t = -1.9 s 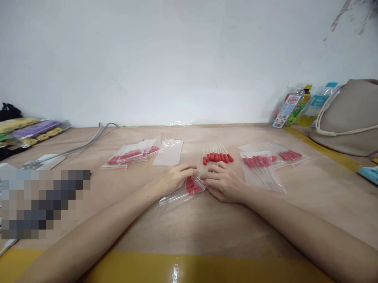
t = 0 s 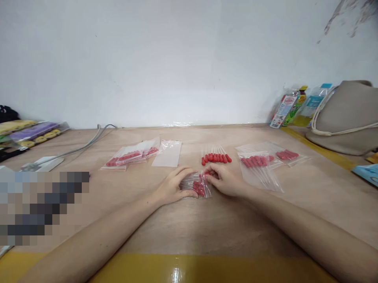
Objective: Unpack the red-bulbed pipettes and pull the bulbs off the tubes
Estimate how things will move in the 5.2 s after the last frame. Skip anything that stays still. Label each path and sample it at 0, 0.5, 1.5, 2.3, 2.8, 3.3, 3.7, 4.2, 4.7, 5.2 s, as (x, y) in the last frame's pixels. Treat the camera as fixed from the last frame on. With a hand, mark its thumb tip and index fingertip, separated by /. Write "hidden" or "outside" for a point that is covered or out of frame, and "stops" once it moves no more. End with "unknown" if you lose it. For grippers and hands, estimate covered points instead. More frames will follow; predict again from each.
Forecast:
clear zip bag: (192, 186) (192, 183) (188, 182) (189, 186) (189, 185) (187, 186) (182, 185) (180, 192) (172, 162) (168, 152)
bunch of red-bulbed pipettes: (198, 176) (221, 156) (203, 156) (200, 156) (200, 156) (200, 156) (200, 156) hidden hidden hidden
bunch of red-bulbed pipettes: hidden (193, 185) (190, 184) (195, 186) (199, 180) (214, 169) (216, 141) (201, 155) stops
left hand: (198, 197)/(198, 172) (196, 193)/(195, 172) (194, 192)/(193, 172) (196, 194)/(197, 174) (195, 194)/(196, 171) (193, 195)/(195, 171) (198, 201)/(202, 184) (181, 180)/(177, 175) (168, 156)/(170, 155) (165, 150)/(164, 147)
right hand: (205, 177)/(205, 177) (233, 145)/(233, 145) (210, 158)/(207, 158) (199, 198)/(199, 188) (203, 182)/(203, 178) (221, 166)/(218, 164) (223, 142)/(220, 141) (204, 156)/(202, 159) (234, 152)/(234, 152) (254, 159)/(263, 150)

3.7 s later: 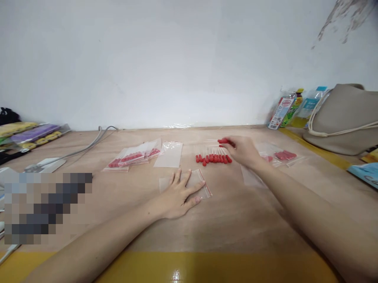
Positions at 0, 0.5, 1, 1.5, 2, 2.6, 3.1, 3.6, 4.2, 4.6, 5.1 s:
clear zip bag: (185, 185) (183, 191) (174, 163) (169, 153) stops
clear zip bag: (256, 176) (256, 176) (256, 176) (260, 169) (255, 173) (188, 194) (190, 198) (190, 197) (189, 201) (190, 198) (199, 188)
bunch of red-bulbed pipettes: (217, 142) (201, 156) (202, 155) (202, 155) (202, 155) hidden hidden hidden hidden hidden hidden
left hand: (200, 201)/(203, 184) (183, 180)/(178, 175) (170, 157)/(172, 156) (166, 152)/(165, 148) (180, 162)/(180, 161) (190, 174)/(192, 164) (196, 175)/(199, 177) (192, 175)/(194, 178) (195, 179)/(197, 184) (195, 176)/(201, 174) (196, 199)/(201, 175)
right hand: (223, 143)/(220, 142) (205, 157)/(203, 159) (234, 153)/(234, 152) (253, 159)/(262, 150) (243, 156)/(240, 144) (201, 175)/(203, 174) (201, 179)/(203, 178) (206, 179)/(195, 179) (208, 180)/(204, 188) (209, 184)/(207, 187) (211, 184)/(203, 184)

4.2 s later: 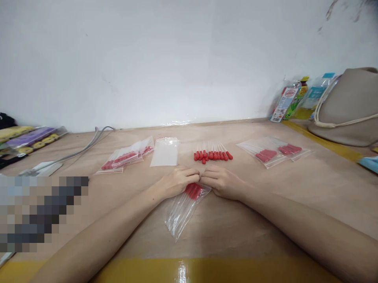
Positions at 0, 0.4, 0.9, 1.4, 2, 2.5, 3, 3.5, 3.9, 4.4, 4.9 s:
clear zip bag: (184, 206) (184, 202) (195, 190) (193, 183) stops
bunch of red-bulbed pipettes: hidden hidden hidden hidden (196, 182) (203, 173) (230, 149) (225, 149) stops
left hand: (194, 178)/(196, 184) (194, 175)/(200, 173) (195, 199)/(200, 174) (194, 189)/(193, 169) (194, 189)/(195, 172) stops
right hand: (207, 179)/(203, 187) (208, 183)/(207, 186) (211, 183)/(203, 183) (206, 193)/(200, 175) (200, 192)/(203, 181) (210, 178)/(210, 167) (238, 140)/(239, 137) (228, 151)/(223, 147) (221, 158)/(223, 143) (223, 153)/(224, 153) (232, 146)/(231, 153)

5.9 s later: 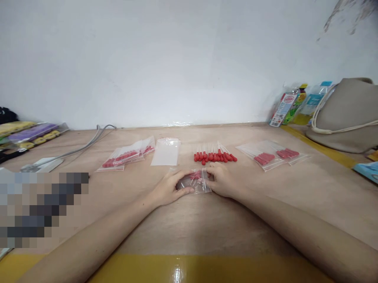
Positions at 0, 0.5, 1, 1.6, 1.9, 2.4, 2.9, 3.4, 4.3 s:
clear zip bag: (194, 182) (193, 182) (195, 183) (196, 182) (196, 182) (196, 181) (196, 181) (196, 181) (190, 195)
bunch of red-bulbed pipettes: (192, 178) (194, 183) (204, 178) (233, 134) (226, 151) (225, 153) (228, 152) (230, 151) (233, 152)
left hand: (194, 190)/(195, 173) (194, 192)/(194, 172) (194, 193)/(195, 172) (194, 193)/(195, 172) (195, 194)/(195, 173) (194, 194)/(195, 173) (194, 194)/(194, 174) (194, 193)/(195, 173) (186, 183)/(182, 178)
right hand: (200, 180)/(202, 178) (202, 187)/(202, 180) (207, 184)/(208, 177) (244, 136)/(242, 129) (232, 155)/(224, 151) (226, 158)/(221, 153) (234, 156)/(227, 151) (234, 157)/(230, 155) (232, 150)/(231, 152)

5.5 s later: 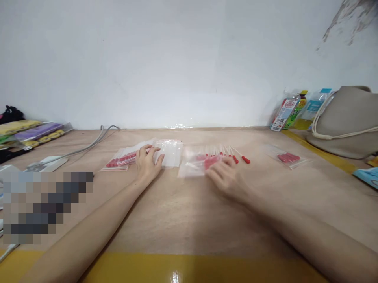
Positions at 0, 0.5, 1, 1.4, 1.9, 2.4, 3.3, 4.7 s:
clear zip bag: (202, 165) (194, 194) (191, 196) (187, 199) (186, 199) (185, 199) (181, 201) (188, 193)
left hand: (162, 154)/(159, 150) (203, 190)/(207, 180) (199, 203)/(201, 174) (199, 185)/(208, 183) (200, 188)/(204, 189) (197, 188)/(202, 189) (198, 190)/(199, 192) (196, 190)/(198, 178)
right hand: (213, 173)/(209, 178) (214, 168)/(219, 176) (208, 186)/(208, 190) (209, 189)/(209, 192) (208, 192)/(208, 196) (208, 195)/(208, 198) (206, 193)/(207, 198) (211, 187)/(204, 183)

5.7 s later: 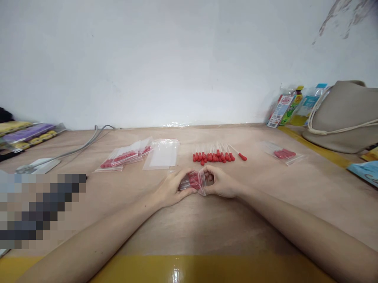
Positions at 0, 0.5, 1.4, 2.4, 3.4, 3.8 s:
bunch of red-bulbed pipettes: (193, 181) (197, 176) (197, 175) (234, 152) stops
right hand: (201, 194)/(200, 179) (204, 181)/(205, 174) (202, 174)/(205, 171) (240, 157)/(237, 156) (199, 181)/(197, 179) (197, 187)/(200, 182)

